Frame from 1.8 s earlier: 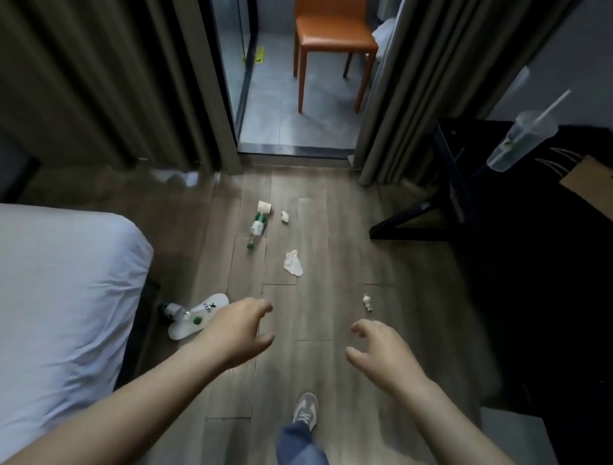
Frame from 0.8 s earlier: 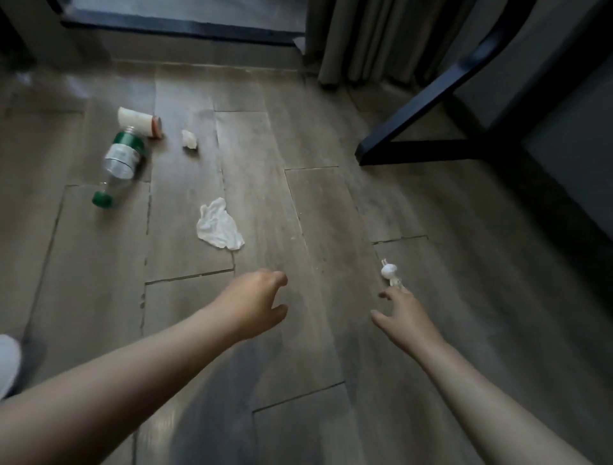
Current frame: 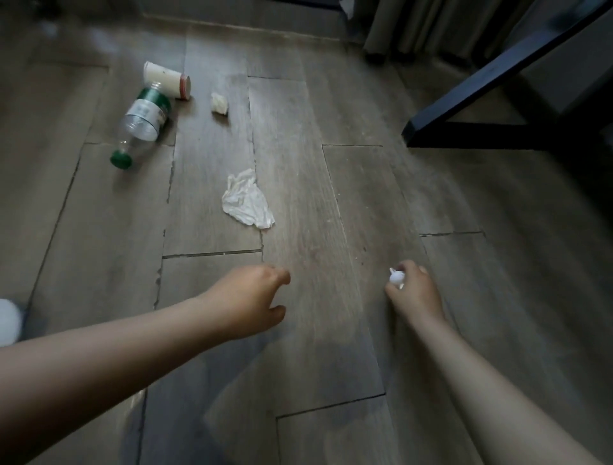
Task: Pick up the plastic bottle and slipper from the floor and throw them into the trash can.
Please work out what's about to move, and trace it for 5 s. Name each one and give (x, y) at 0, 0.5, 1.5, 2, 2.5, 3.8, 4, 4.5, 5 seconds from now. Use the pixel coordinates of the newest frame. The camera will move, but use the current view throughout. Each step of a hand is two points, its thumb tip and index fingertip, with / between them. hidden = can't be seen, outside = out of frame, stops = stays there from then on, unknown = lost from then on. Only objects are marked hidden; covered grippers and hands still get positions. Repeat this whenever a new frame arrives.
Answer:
white disposable slipper: (8, 321) (8, 321) (8, 321) (8, 321) outside (13, 351) (96, 324) (254, 228) hidden
small white figurine: (397, 278) (214, 346) (28, 357) outside hidden hidden hidden (298, 305) hidden
left hand: (292, 298)/(296, 270) (66, 389)/(85, 345) outside outside outside outside outside unknown
right hand: (392, 285)/(395, 272) (200, 363)/(198, 340) outside outside outside outside (67, 373)/(101, 286) (122, 291)/(251, 269) unknown

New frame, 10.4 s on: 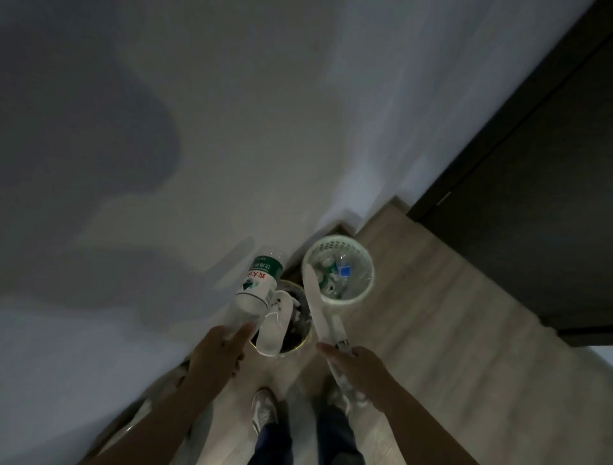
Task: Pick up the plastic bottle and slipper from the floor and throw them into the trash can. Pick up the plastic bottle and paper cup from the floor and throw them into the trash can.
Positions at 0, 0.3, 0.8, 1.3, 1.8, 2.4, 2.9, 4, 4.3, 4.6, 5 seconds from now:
clear plastic bottle with green label: (256, 292) (256, 302) (256, 310) (252, 309) (254, 316) (255, 309) (288, 295) (336, 270) (336, 270) hidden hidden
white disposable slipper: (327, 328) (309, 323) (277, 339) (275, 339) (277, 334) (290, 326) (296, 325) (296, 325) (296, 325) hidden hidden
small white figurine: (344, 391) (319, 353) (289, 329) hidden hidden hidden hidden hidden hidden hidden hidden
right hand: (316, 343)/(329, 360) (299, 328)/(314, 344) (288, 321)/(294, 325) (286, 335)/(292, 336) (274, 345)/(278, 348) (293, 316)/(305, 315) (330, 317)/(335, 312) (390, 294)/(392, 277) (420, 218)/(417, 195) outside unknown

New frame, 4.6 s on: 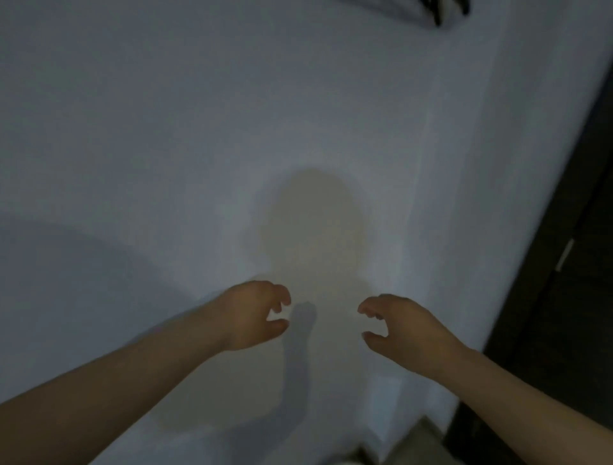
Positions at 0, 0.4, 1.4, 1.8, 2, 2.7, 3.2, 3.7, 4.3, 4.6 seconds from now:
left hand: (291, 317)/(296, 297) (242, 265)/(236, 231) unknown
right hand: (359, 330)/(353, 305) (313, 243)/(296, 215) unknown

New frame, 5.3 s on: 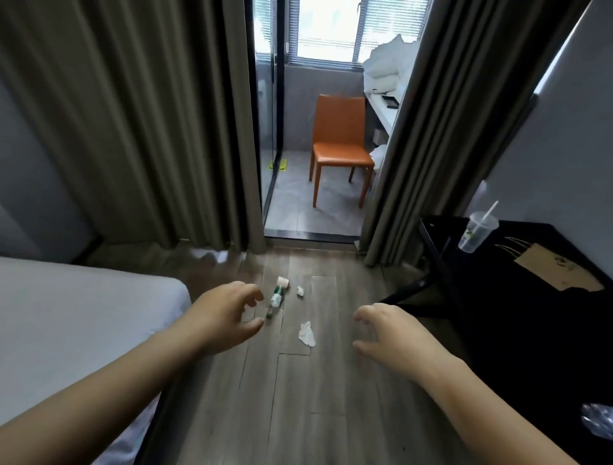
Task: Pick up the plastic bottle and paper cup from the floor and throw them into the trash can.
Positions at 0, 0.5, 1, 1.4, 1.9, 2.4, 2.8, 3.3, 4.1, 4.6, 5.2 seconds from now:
white paper cup with red base: (283, 283) (283, 283) (283, 283) (283, 283) (283, 283) (283, 283) (284, 282) (287, 289) (298, 295) stops
large wrinkled white tissue: (306, 334) (306, 334) (306, 334) (306, 334) (306, 334) (306, 334) (306, 334) (306, 334) (307, 340) (313, 309) (299, 302)
left hand: (266, 317)/(266, 298) (294, 244)/(291, 237) (286, 218)/(285, 217) (286, 246)/(284, 246) (282, 287)/(279, 285) (284, 299)/(276, 293) (279, 304)/(271, 298) (276, 306)/(267, 301) (281, 310)/(273, 303) stops
right hand: (353, 339)/(349, 313) (350, 253)/(348, 242) (326, 230)/(328, 226) (320, 245)/(320, 242) (307, 280)/(306, 276) (302, 289)/(303, 284) (290, 285)/(290, 280) (288, 295)/(291, 289) (305, 329)/(301, 322) (315, 303)/(314, 303) (296, 314)/(299, 296)

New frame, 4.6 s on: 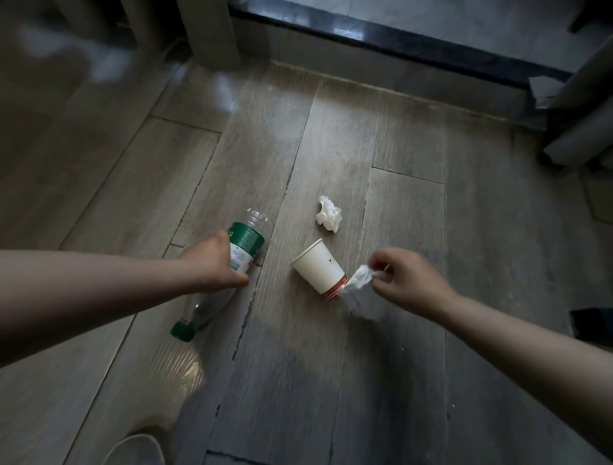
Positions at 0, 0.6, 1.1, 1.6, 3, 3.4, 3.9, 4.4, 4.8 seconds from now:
clear plastic bottle with green label: (226, 270) (227, 272) (225, 271) (240, 264) hidden hidden hidden hidden hidden
white paper cup with red base: (320, 269) (306, 266) (301, 238) (318, 245) hidden hidden hidden hidden hidden
large wrinkled white tissue: (359, 286) (318, 248) (349, 274) hidden hidden hidden hidden hidden hidden
left hand: (248, 277)/(226, 242) (249, 275)/(225, 240) (250, 274)/(225, 240) (263, 265)/(243, 240) unknown
right hand: (377, 278)/(374, 275) (300, 302)/(321, 233) (303, 276)/(311, 205) (317, 284)/(324, 239) unknown

